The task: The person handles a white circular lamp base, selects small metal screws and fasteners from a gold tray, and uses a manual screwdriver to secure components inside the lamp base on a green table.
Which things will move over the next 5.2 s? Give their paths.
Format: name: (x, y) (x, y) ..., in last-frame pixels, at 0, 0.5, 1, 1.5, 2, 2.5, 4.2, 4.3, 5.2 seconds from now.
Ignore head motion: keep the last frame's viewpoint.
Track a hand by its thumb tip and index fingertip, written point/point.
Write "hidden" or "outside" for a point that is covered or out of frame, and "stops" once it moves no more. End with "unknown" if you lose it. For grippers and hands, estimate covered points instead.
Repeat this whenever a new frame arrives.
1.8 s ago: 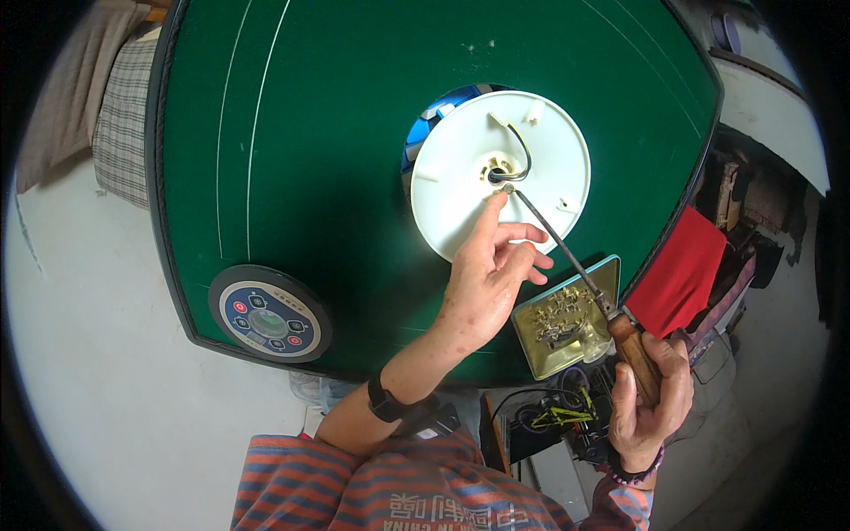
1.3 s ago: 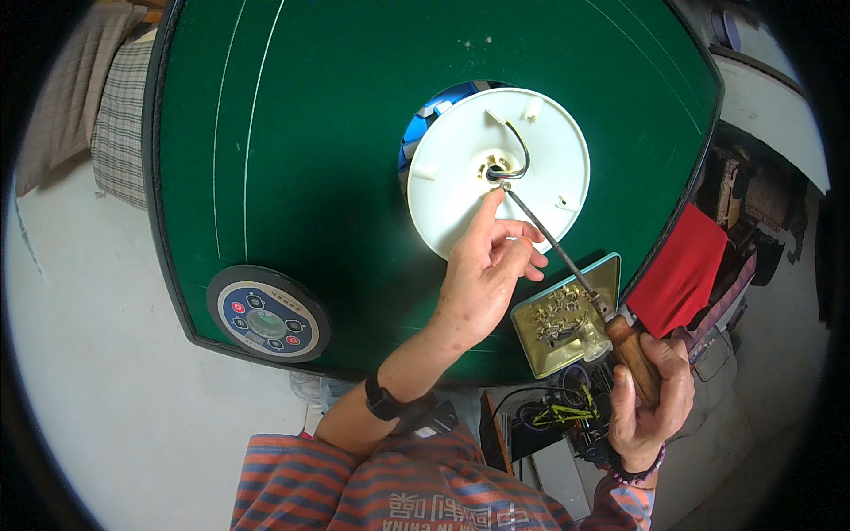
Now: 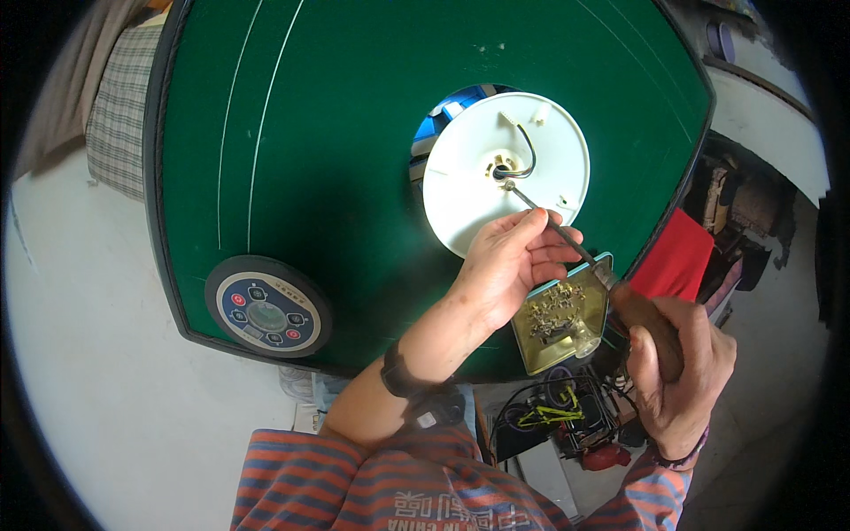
wooden-handled screwdriver: (595, 268) (598, 268) (594, 262) (592, 259) (588, 258) (590, 249) (598, 253) (599, 255) (603, 315)
small metal screw: (509, 185) (508, 186) (504, 189) (505, 189) (501, 195) (504, 200) (518, 217) (518, 218) hidden
left hand: (540, 210)/(562, 218) (541, 203)/(559, 214) (540, 200)/(557, 211) (535, 196)/(555, 210) (535, 192)/(552, 207) (535, 192)/(555, 206) (445, 215)/(416, 186) (448, 211)/(417, 181) (484, 177)/(494, 164)
right hand: (623, 334)/(662, 301) (624, 349)/(663, 311) (618, 348)/(665, 305) (624, 333)/(665, 298) (618, 334)/(650, 300) (621, 320)/(657, 296) (629, 284)/(638, 280) (632, 287)/(640, 281) (600, 367)/(604, 355)

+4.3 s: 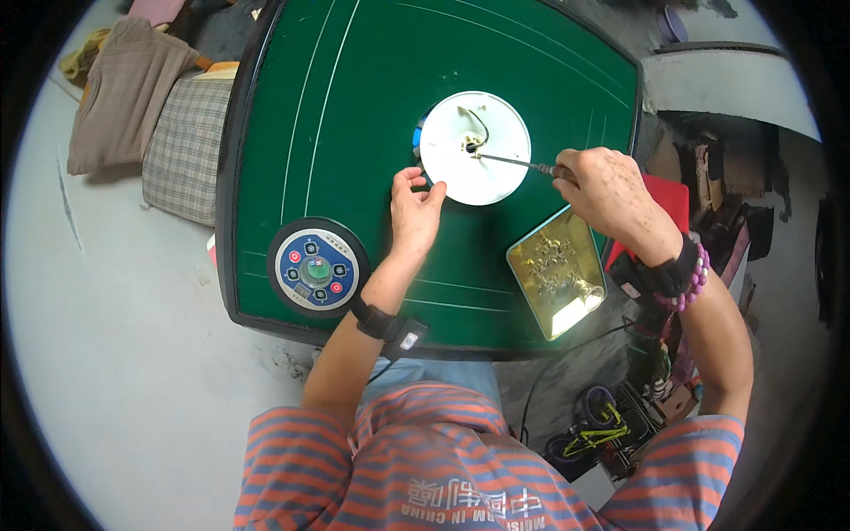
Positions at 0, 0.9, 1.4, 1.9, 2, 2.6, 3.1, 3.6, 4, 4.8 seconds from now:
wooden-handled screwdriver: (535, 166) (579, 239) (577, 240) (573, 238) (573, 238) (549, 230) (536, 225) (534, 217) (535, 218) (563, 222)
small metal screw: (475, 155) hidden hidden (471, 159) (471, 159) (471, 159) (471, 158) hidden hidden (490, 206)
left hand: (442, 182)/(419, 170) (464, 161)/(469, 152) (462, 160)/(463, 154) (466, 159)/(467, 154) (465, 159)/(467, 154) (466, 160)/(462, 154) (465, 162)/(461, 155) (469, 160)/(469, 155) (466, 160)/(464, 155) (485, 209)/(488, 198)
right hand: (567, 179)/(574, 177) (593, 283)/(594, 275) (590, 285)/(591, 276) (586, 284)/(587, 274) (585, 283)/(586, 273) (568, 272)/(570, 261) (555, 259)/(558, 251) (553, 251)/(557, 245) (554, 252)/(558, 246) (568, 265)/(567, 259)

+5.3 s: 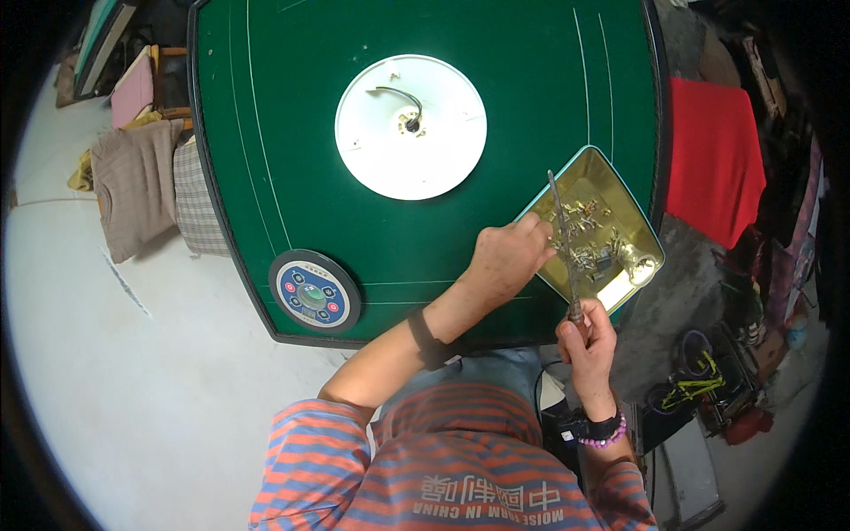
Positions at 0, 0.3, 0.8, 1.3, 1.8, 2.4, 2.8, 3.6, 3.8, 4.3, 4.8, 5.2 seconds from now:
wooden-handled screwdriver: (570, 265) (553, 277) (539, 117) (503, 85) (499, 86) (499, 86) (527, 87) (488, 284) (489, 279) (485, 273) (482, 268) (454, 252)
left hand: (544, 250)/(541, 237) (444, 225)/(436, 229) (376, 159)/(381, 143) (382, 158)/(389, 143) (379, 156)/(389, 144) (379, 157)/(390, 144) (372, 157)/(383, 144) (375, 152)/(388, 140) (379, 152)/(390, 141) (383, 155)/(396, 146) (375, 171)/(374, 157) (235, 206)/(232, 186)
right hand: (560, 321)/(567, 312) (550, 328)/(559, 321) (517, 172)/(529, 164) (486, 134)/(506, 130) (483, 134)/(502, 129) (483, 135)/(503, 130) (503, 132)/(519, 136) (494, 317)/(502, 308) (493, 313)/(502, 303) (493, 302)/(502, 295) (488, 297)/(495, 288) (470, 284)/(482, 283)

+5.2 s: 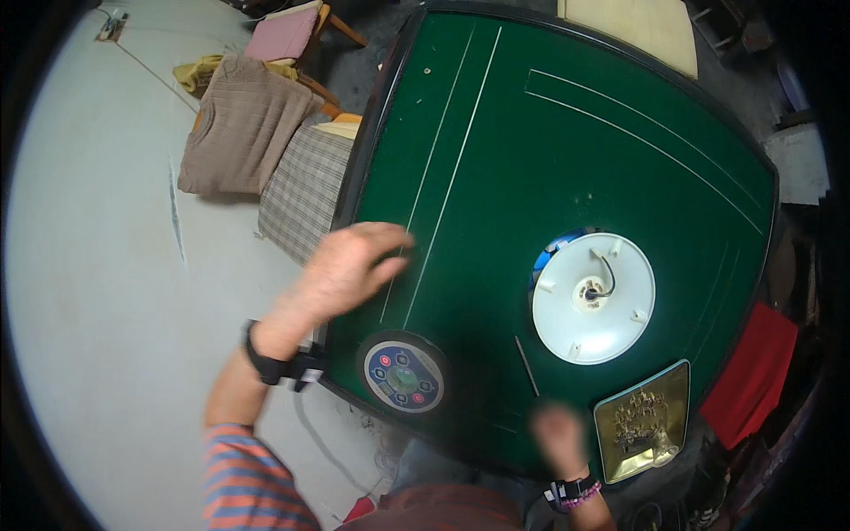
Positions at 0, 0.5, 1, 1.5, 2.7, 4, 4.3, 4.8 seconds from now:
wooden-handled screwdriver: (534, 386) (534, 386) (530, 393) (517, 399) (531, 446) (539, 448) (556, 451) (555, 449)
small metal screw with washer head: hidden hidden hidden hidden hidden hidden (620, 400) (605, 439)
left hand: (394, 262)/(402, 239) (406, 136)/(405, 120) (410, 98)/(410, 84) (383, 50)/(381, 43) (616, 416)/(623, 413) (609, 399)/(617, 399) (615, 397)/(621, 397) (608, 441)/(613, 429)
right hand: (534, 419)/(543, 422) (536, 418)/(539, 428) (537, 423)/(541, 433) (524, 411)/(536, 428) (528, 456)/(532, 460) (536, 472)/(549, 459) (553, 468)/(569, 465) (554, 465)/(569, 463)

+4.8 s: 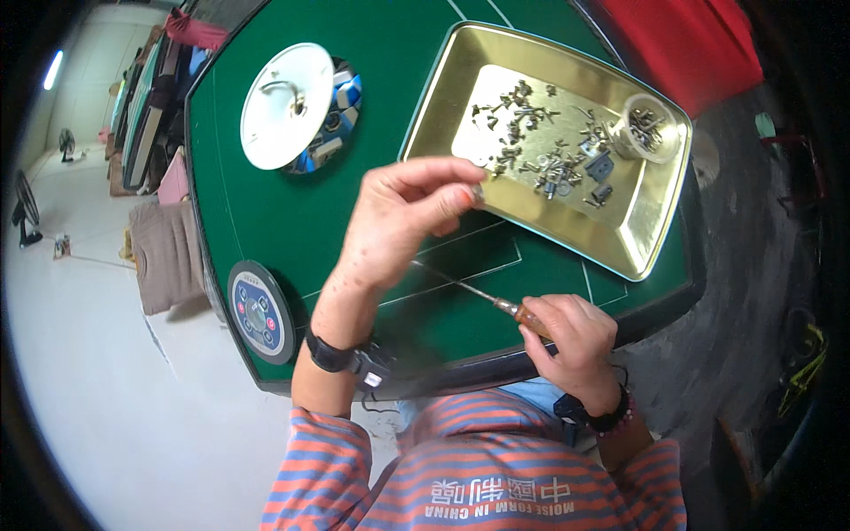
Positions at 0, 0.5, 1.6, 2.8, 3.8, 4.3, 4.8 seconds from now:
wooden-handled screwdriver: (489, 297) (505, 289) (531, 372) (511, 353) (329, 89) (303, 75) (295, 76)
small metal screw with washer head: (475, 194) (452, 271) (346, 346) (365, 316) (282, 122) (288, 121) (290, 121)
left hand: (471, 189)/(474, 174) (438, 273)/(456, 255) (340, 348)/(348, 335) (355, 317)/(364, 310) (288, 142)/(299, 130) (293, 129)/(320, 127) (293, 129)/(320, 123)
right hand: (529, 327)/(533, 300) (535, 314)/(538, 292) (573, 426)/(591, 398) (562, 401)/(562, 391) (352, 72)/(322, 41) (306, 51)/(283, 35) (290, 51)/(268, 40)

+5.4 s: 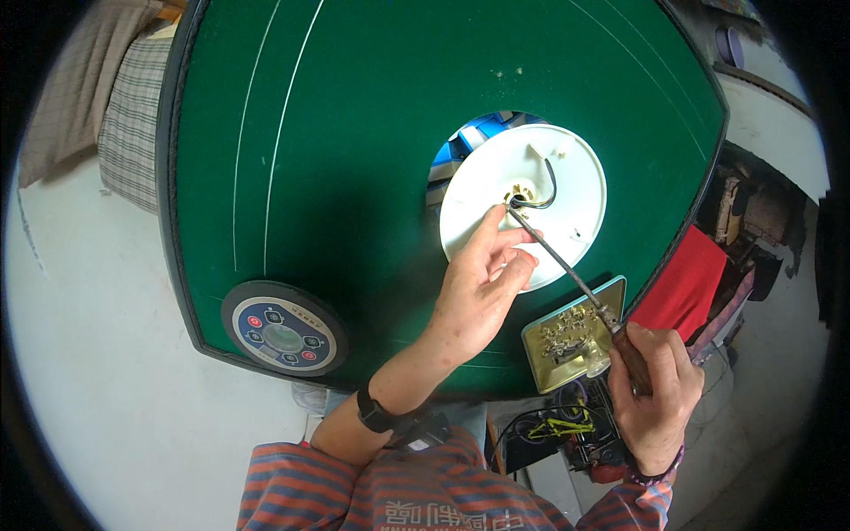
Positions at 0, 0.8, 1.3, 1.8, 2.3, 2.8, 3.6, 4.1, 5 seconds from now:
wooden-handled screwdriver: (592, 297) (586, 295) (590, 294) (595, 266) (599, 267) (600, 266) (611, 277) (608, 280) (603, 288)
small metal screw with washer head: (507, 207) (500, 206) (494, 206) (482, 206) (484, 207) (482, 209) (493, 207) stops
left hand: (524, 253)/(505, 207) (533, 259)/(512, 206) (546, 234)/(588, 235) (550, 224)/(580, 230) (549, 216)/(574, 229) (556, 213)/(578, 225) (557, 209)/(576, 223) (552, 210)/(574, 222) (549, 210)/(570, 222)
right hand: (625, 353)/(637, 329) (619, 353)/(633, 321) (622, 353)/(626, 304) (623, 306)/(637, 335) (628, 313)/(630, 310) (613, 322)/(624, 328) (630, 327)/(635, 297) (629, 329)/(629, 309) (614, 332)/(615, 318)

